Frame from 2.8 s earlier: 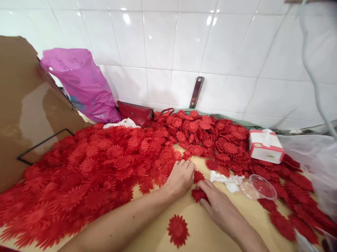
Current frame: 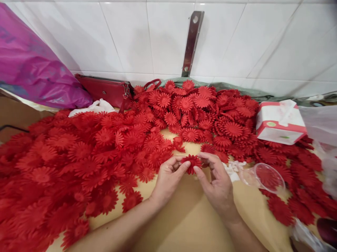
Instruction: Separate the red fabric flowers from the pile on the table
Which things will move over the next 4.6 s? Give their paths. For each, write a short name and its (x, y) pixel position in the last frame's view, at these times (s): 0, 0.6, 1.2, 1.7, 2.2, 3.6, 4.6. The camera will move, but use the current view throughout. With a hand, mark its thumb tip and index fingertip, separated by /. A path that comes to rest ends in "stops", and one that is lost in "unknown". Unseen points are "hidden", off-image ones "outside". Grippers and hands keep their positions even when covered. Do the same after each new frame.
stack of red fabric flowers: (192, 164) (190, 166) (195, 166) (195, 164) (184, 158) (188, 165) (187, 161)
left hand: (194, 163)/(190, 163) (195, 165)/(191, 167) (198, 170)/(194, 168) (196, 168)/(194, 169) (182, 159)/(180, 154) (191, 164)/(188, 171) (187, 162)/(183, 149)
right hand: (197, 167)/(200, 155) (195, 168)/(193, 162) (200, 167)/(195, 166) (200, 165)/(195, 165) (213, 158)/(215, 156) (199, 169)/(202, 158) (207, 160)/(213, 154)

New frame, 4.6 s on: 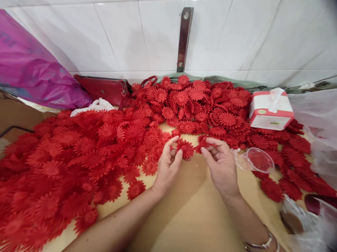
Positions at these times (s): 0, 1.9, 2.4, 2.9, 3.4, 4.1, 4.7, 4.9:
stack of red fabric flowers: (184, 149) (172, 155) hidden hidden hidden hidden hidden hidden
stack of red fabric flowers: hidden hidden (206, 172) (170, 138) (182, 150) (188, 151) (186, 147) (187, 151)
left hand: (184, 150)/(180, 139) (162, 149)/(167, 146) (206, 177)/(210, 181) (167, 141)/(168, 141) (186, 152)/(183, 158) (186, 152)/(187, 156) (182, 149)/(185, 152) (188, 155)/(188, 151)
right hand: (203, 147)/(208, 141) (196, 152)/(191, 147) (198, 149)/(192, 144) (200, 150)/(194, 145) (191, 157)/(192, 145) (208, 147)/(205, 149) (198, 152)/(197, 145) (195, 153)/(197, 148)

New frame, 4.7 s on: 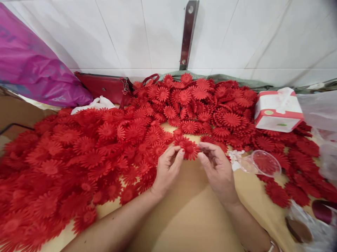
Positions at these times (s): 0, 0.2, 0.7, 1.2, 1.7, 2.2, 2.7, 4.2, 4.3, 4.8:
stack of red fabric flowers: (188, 148) (189, 152) (186, 152) (189, 152) (180, 146) (178, 145) (186, 149) hidden hidden hidden
stack of red fabric flowers: hidden hidden hidden hidden hidden hidden hidden (207, 182) (202, 170) (189, 159)
left hand: (184, 150)/(186, 153) (190, 156)/(190, 152) (193, 155)/(187, 160) (192, 154)/(187, 158) (181, 145)/(179, 150) (176, 144)/(177, 149) (189, 154)/(188, 154) (204, 179)/(212, 179) (201, 169)/(205, 170) (194, 156)/(188, 162)
right hand: (200, 153)/(199, 146) (197, 154)/(199, 150) (194, 157)/(192, 154) (212, 147)/(213, 145) (202, 151)/(206, 142) (195, 155)/(196, 145) (194, 157)/(195, 149) (204, 150)/(196, 143) (213, 148)/(204, 141) (194, 158)/(193, 153)

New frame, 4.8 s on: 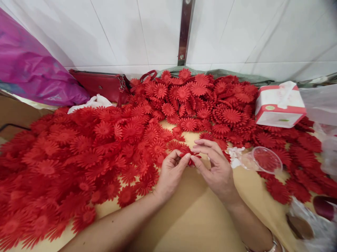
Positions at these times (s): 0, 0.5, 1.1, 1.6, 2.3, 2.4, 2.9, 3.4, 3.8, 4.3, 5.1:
stack of red fabric flowers: (188, 157) (193, 154) (189, 153) (188, 149) (193, 153) (193, 153) (194, 153) (193, 154) (193, 152) (192, 151) (178, 146)
left hand: (193, 154)/(188, 160) (198, 159)/(195, 158) (190, 153)/(186, 157) (186, 149)/(183, 152) (193, 155)/(192, 160) (193, 154)/(190, 158) (192, 153)/(194, 157) (192, 154)/(190, 156) (192, 155)/(190, 156) (186, 150)/(184, 153) (174, 147)/(173, 144)
right hand: (194, 156)/(192, 150) (199, 152)/(197, 154) (216, 145)/(214, 147) (200, 153)/(199, 146) (201, 151)/(198, 154) (199, 151)/(197, 153) (200, 152)/(197, 156) (205, 149)/(201, 153) (195, 153)/(195, 156) (215, 144)/(213, 146) (200, 150)/(199, 145)

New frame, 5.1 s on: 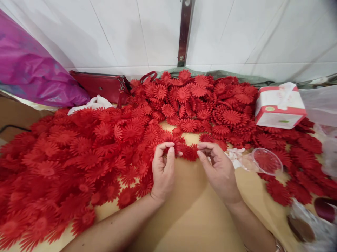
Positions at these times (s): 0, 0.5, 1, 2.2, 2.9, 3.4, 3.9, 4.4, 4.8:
stack of red fabric flowers: hidden hidden hidden hidden (209, 181) (208, 177) (182, 148) (182, 151) (183, 153)
left hand: (174, 148)/(173, 146) (166, 147)/(169, 143) (178, 147)/(175, 139) (172, 149)/(164, 137) (209, 185)/(217, 175) (209, 178)/(208, 177) (184, 147)/(182, 145) (189, 149)/(187, 151) (187, 149)/(181, 155)
right hand: (200, 151)/(199, 146) (185, 149)/(185, 144) (192, 143)/(196, 146) (199, 141)/(202, 140) (201, 144)/(195, 139) (201, 141)/(194, 139) (192, 149)/(188, 142) (190, 151)/(184, 145) (188, 152)/(184, 148)

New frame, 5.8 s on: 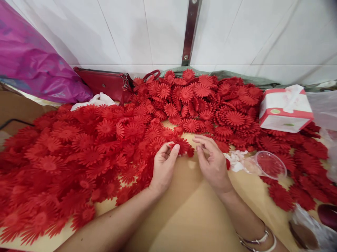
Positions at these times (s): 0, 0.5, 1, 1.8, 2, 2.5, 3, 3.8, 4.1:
stack of red fabric flowers: (181, 146) (184, 151) (189, 151) (177, 145) (177, 144) (186, 151) (189, 151) (185, 147) (179, 147)
left hand: (179, 145)/(178, 147) (186, 149)/(183, 154) (188, 150)/(185, 155) (175, 144)/(172, 146) (175, 144)/(173, 146) (188, 149)/(185, 152) (189, 151)/(188, 151) (180, 146)/(181, 146) (164, 139)/(176, 142)
right hand: (199, 145)/(194, 141) (189, 152)/(186, 151) (198, 145)/(198, 148) (199, 144)/(204, 136) (199, 144)/(201, 137) (191, 150)/(190, 151) (194, 148)/(192, 150) (215, 138)/(215, 138) (199, 143)/(206, 138)

